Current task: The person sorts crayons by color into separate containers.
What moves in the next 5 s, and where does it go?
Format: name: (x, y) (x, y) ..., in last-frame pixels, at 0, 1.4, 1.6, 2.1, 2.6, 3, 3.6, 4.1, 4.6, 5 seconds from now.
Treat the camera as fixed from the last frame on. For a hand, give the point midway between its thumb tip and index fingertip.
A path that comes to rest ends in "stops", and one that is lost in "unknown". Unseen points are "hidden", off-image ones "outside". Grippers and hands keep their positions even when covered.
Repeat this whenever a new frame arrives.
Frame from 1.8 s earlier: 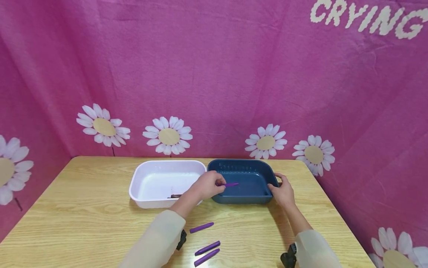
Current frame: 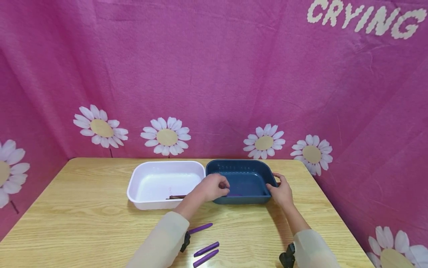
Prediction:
purple crayon: (201, 228) (201, 228) (201, 228) (201, 228) (201, 228) (201, 228) (203, 227) (203, 228) (204, 227) (205, 219)
left hand: (231, 187) (209, 191) (207, 193) (204, 201) (203, 210) (202, 216) (203, 223) (204, 224) (205, 224) (207, 218)

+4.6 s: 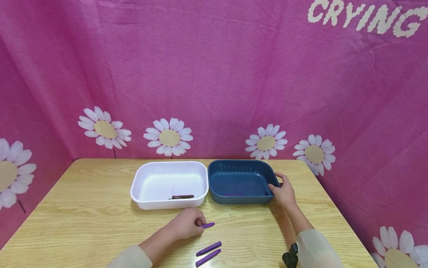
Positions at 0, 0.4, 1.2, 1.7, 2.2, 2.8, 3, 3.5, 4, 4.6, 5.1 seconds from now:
purple crayon: (206, 226) (207, 219) (217, 212) (224, 202) (227, 192) (228, 186) (230, 184) (233, 185) (236, 185) hidden hidden
left hand: (207, 224) (209, 218) (218, 210) (225, 200) (228, 191) (230, 184) (231, 184) (234, 184) stops

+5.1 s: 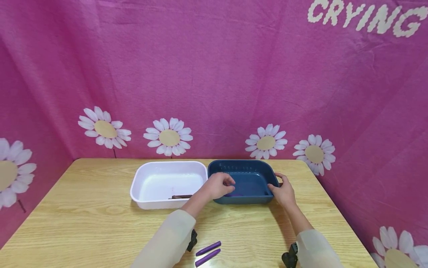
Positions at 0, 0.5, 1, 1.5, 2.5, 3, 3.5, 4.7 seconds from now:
purple crayon: (209, 248) (209, 248) (209, 248) (209, 248) (209, 248) (209, 247) (210, 245) (210, 235)
left hand: (236, 184) (232, 187) (229, 193) (224, 204) (211, 234) (211, 242) (210, 242) (210, 232)

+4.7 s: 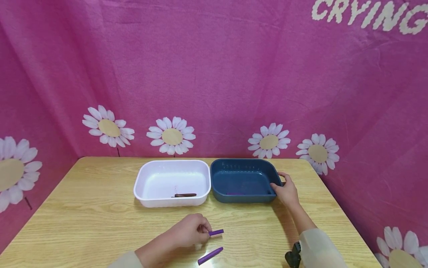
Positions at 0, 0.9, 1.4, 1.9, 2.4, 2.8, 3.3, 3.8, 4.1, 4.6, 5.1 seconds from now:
purple crayon: (213, 234) (215, 206) (218, 197) (220, 190) (225, 186) (228, 183) (231, 178) (233, 181) (234, 181) (232, 192) (232, 192)
left hand: (212, 231) (214, 205) (216, 196) (220, 190) (225, 186) (227, 183) (231, 178) (233, 180) stops

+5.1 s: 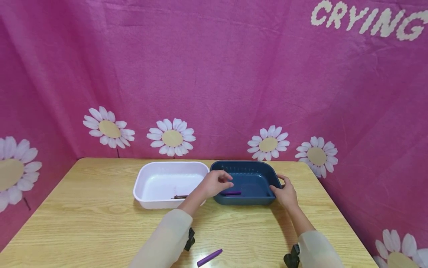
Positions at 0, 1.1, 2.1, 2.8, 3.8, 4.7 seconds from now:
purple crayon: (210, 258) (210, 258) (210, 258) (210, 258) (212, 257) (214, 245)
left hand: (235, 180) (231, 193) (222, 221) (212, 247) (213, 255) (213, 244)

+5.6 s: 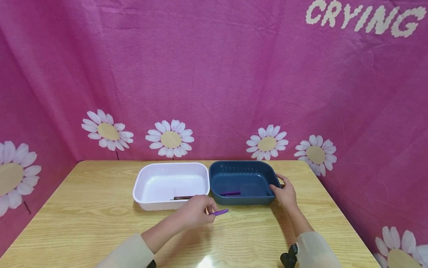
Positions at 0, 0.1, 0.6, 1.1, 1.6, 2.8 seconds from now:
purple crayon: (218, 213) (219, 211) (222, 200) (227, 191) (229, 185) (227, 196)
left hand: (218, 212) (218, 210) (222, 199) (227, 191) (230, 184) (229, 178)

